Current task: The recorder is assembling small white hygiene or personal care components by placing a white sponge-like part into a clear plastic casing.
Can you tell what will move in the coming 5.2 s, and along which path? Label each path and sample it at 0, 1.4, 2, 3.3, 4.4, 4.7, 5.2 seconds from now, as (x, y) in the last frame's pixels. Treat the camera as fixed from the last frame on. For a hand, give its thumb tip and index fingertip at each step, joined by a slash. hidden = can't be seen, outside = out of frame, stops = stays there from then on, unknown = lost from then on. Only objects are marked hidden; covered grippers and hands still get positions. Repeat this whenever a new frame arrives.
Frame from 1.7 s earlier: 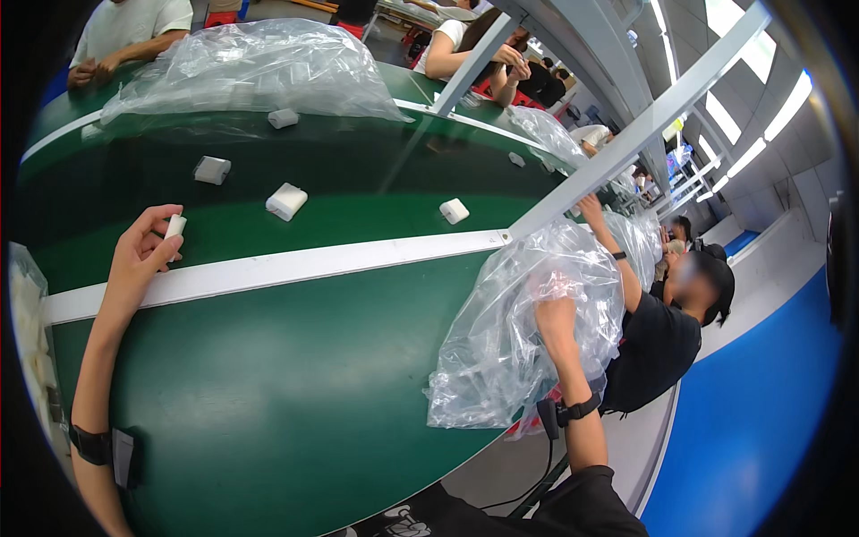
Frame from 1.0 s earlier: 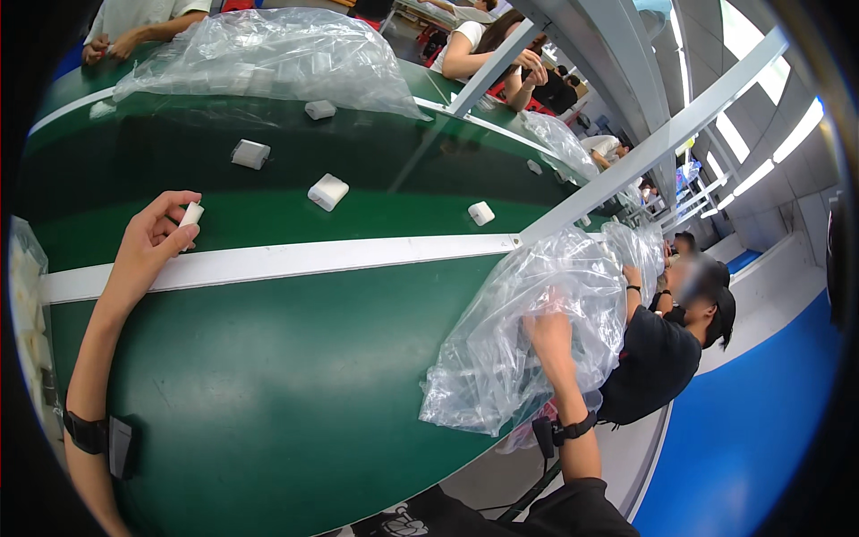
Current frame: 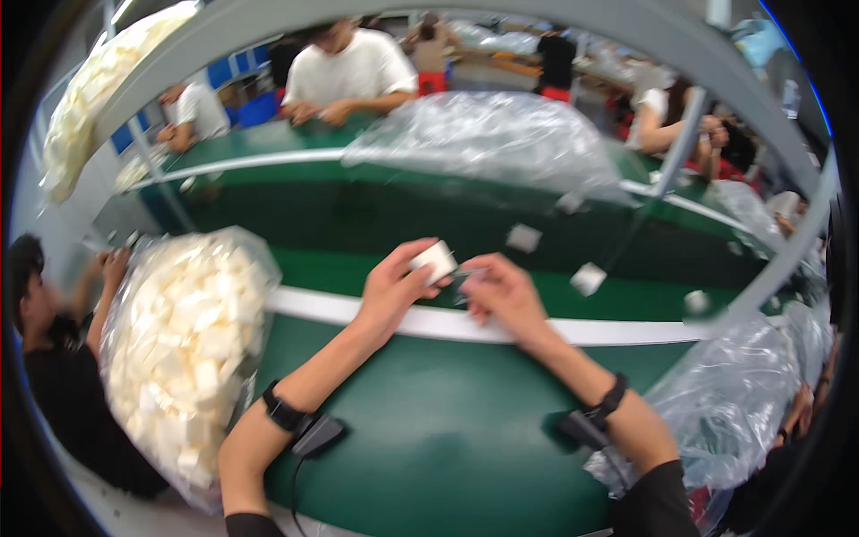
white charger-like block: (434, 263) (431, 281) (431, 289) (459, 271) (458, 287) (469, 288) (463, 281)
left hand: (430, 268)/(433, 242) (440, 276)/(440, 269) (440, 286)/(438, 282) (441, 292)/(443, 251) (437, 287)/(442, 273) (447, 294)/(452, 284) (453, 294)/(451, 280)

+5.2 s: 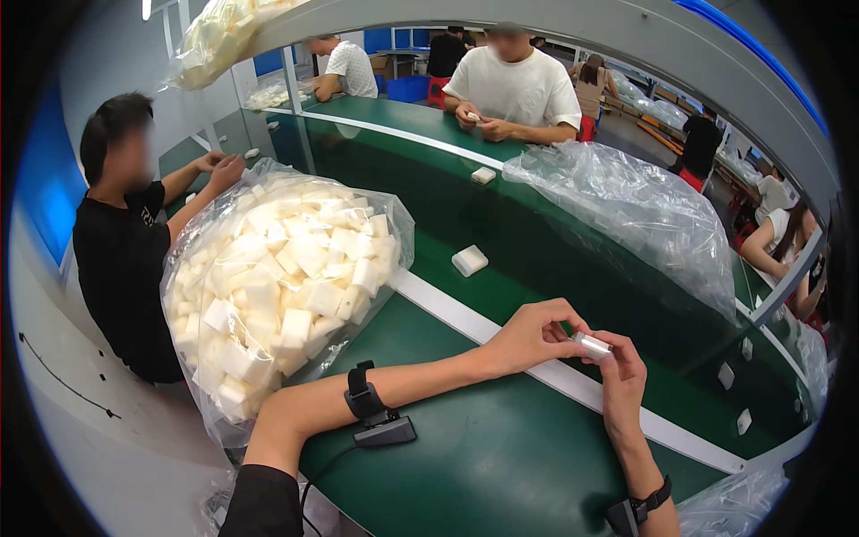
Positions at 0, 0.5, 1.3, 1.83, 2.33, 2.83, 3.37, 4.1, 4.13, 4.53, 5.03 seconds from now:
white charger-like block: (592, 346) (590, 349) (594, 357) (587, 374) (594, 354) (590, 339) (589, 349) (596, 353) (599, 353) (603, 346) (604, 347)
clear plastic casing: (595, 346) (593, 349) (598, 358) (588, 373) (596, 352) (590, 338) (590, 348) (598, 352) (600, 352) (604, 344) (605, 345)
left hand: (581, 355)/(582, 340) (577, 338)/(579, 327) (563, 354)/(566, 347) (566, 395)/(588, 358) (585, 371)/(590, 337) (588, 362)/(597, 318) (578, 371)/(595, 324) (587, 372)/(602, 332) (590, 372)/(608, 320) (577, 367)/(599, 312) (576, 363)/(598, 312)
right hand: (596, 355)/(597, 337) (592, 357)/(597, 336) (589, 359)/(586, 348) (586, 367)/(599, 340) (590, 371)/(602, 335) (590, 364)/(606, 327) (590, 370)/(600, 332) (590, 370)/(605, 337) (593, 370)/(608, 336) (585, 370)/(607, 323) (581, 369)/(606, 325)

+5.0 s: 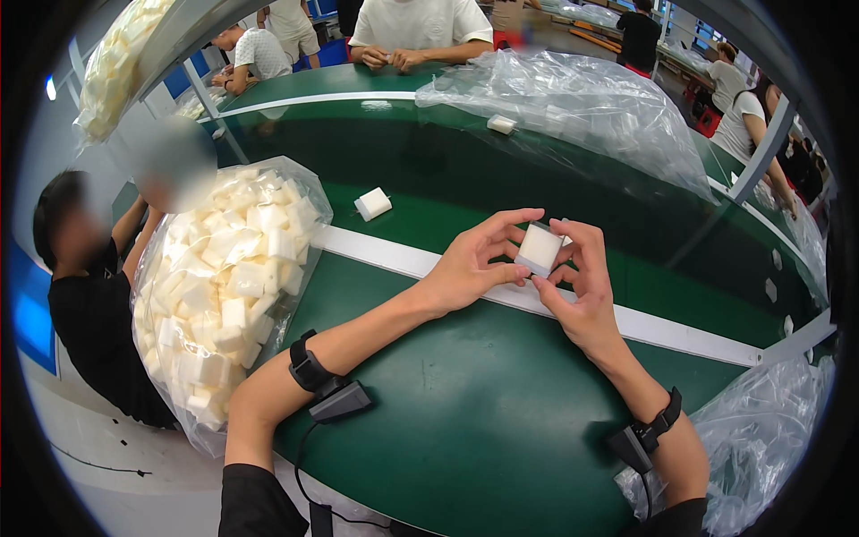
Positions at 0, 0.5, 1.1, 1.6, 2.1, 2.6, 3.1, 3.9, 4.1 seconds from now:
white charger-like block: (538, 250) (539, 251) (535, 248) (539, 246) (644, 253) stops
clear plastic casing: (540, 247) (541, 249) (537, 246) (541, 243) (644, 253) stops
white charger-like block: (373, 204) (373, 204) (373, 204) (373, 204) (440, 218) (433, 215) (456, 233) (493, 239) (463, 212)
left hand: (528, 275)/(540, 213) (528, 277)/(540, 223) (530, 277)/(538, 211) (518, 274)/(528, 217) (445, 225)/(439, 198) (439, 225)/(443, 195) (461, 250)/(466, 219) (491, 254)/(494, 221) (490, 222)/(490, 195)
right hand: (538, 281)/(551, 225) (538, 279)/(552, 230) (538, 284)/(553, 226) (537, 281)/(552, 229) (568, 297)/(576, 288) (725, 479)/(733, 474) (748, 439)/(762, 422) (718, 506)/(733, 490) (684, 520)/(691, 505)

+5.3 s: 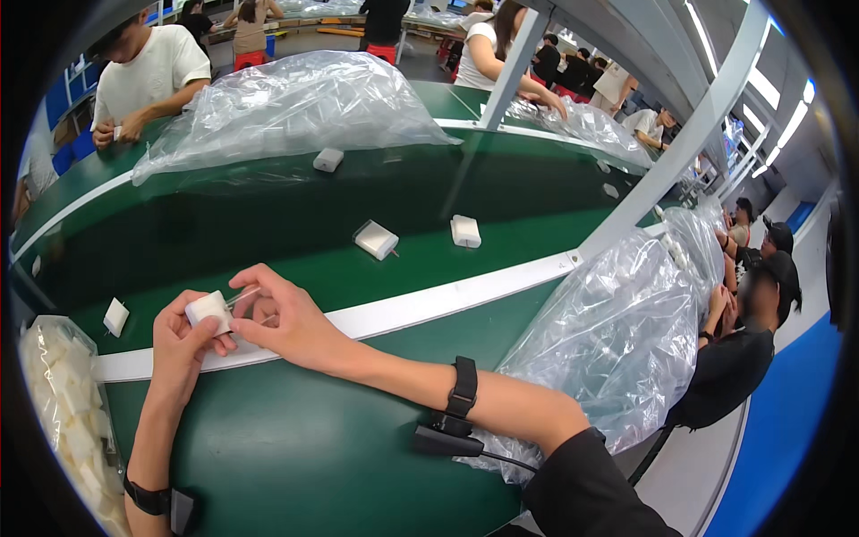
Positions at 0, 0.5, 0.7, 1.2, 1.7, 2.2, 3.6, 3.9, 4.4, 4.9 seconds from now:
white charger-like block: (208, 313) (211, 321) (211, 323) (209, 329) (212, 326) (229, 314) (224, 315) stops
right hand: (242, 329)/(241, 290) (244, 317)/(238, 290) (242, 317)/(235, 291) (242, 318)/(233, 290) (245, 311)/(236, 286) (243, 316)/(236, 294) (241, 311)/(233, 291) (239, 315)/(232, 302) (244, 312)/(236, 293) (246, 313)/(239, 289)

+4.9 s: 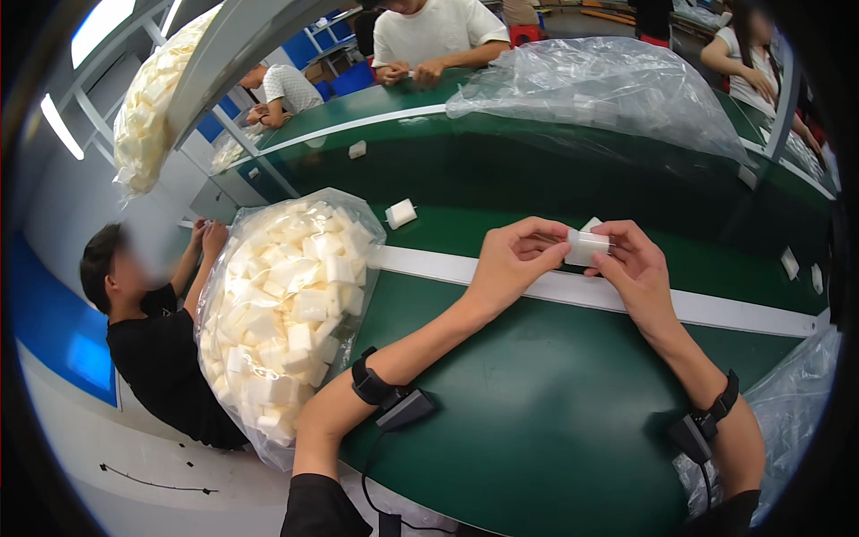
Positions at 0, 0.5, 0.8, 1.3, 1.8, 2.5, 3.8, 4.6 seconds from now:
white charger-like block: (587, 248) (589, 252) (589, 255) (592, 261) (585, 276) (570, 260) (567, 262) (561, 258)
clear plastic casing: (592, 248) (595, 252) (594, 256) (597, 261) (587, 274) (571, 258) (568, 260) (561, 257)
left hand: (565, 250)/(567, 234) (569, 255)/(568, 241) (565, 261)/(565, 246) (566, 268)/(568, 256) (576, 301)/(582, 261) (561, 277)/(558, 237) (559, 290)/(560, 222) (560, 270)/(549, 235)
right hand: (596, 258)/(595, 234) (596, 259)/(592, 239) (594, 263)/(593, 243) (598, 269)/(595, 252) (588, 266)/(596, 239) (567, 284)/(574, 238) (566, 287)/(579, 237) (564, 282)/(574, 247)

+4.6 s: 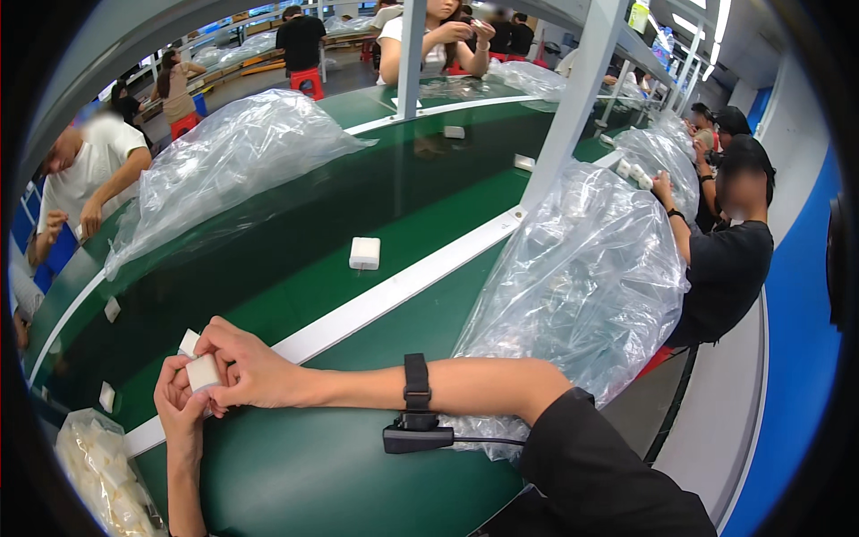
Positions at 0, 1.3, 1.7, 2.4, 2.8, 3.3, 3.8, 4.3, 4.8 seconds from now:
white charger-like block: (203, 375) (209, 369) (203, 365) (208, 360) (211, 363) (222, 368) (212, 363) (216, 364) (227, 310)
clear plastic casing: (203, 373) (209, 367) (203, 364) (207, 358) (210, 360) (220, 366) (210, 361) (215, 362) (227, 310)
left hand: (206, 386)/(193, 357) (204, 385)/(187, 381) (214, 388)/(186, 339) (219, 389)/(188, 340) (215, 391)/(194, 338) (230, 394)/(203, 331) (209, 387)/(196, 331) (212, 386)/(200, 341) (190, 370)/(167, 339)
right hand: (213, 394)/(204, 360) (219, 390)/(207, 354) (216, 386)/(194, 345) (229, 381)/(190, 338) (223, 389)/(198, 344) (239, 385)/(195, 347) (233, 381)/(195, 338) (228, 388)/(204, 343) (251, 354)/(232, 305)

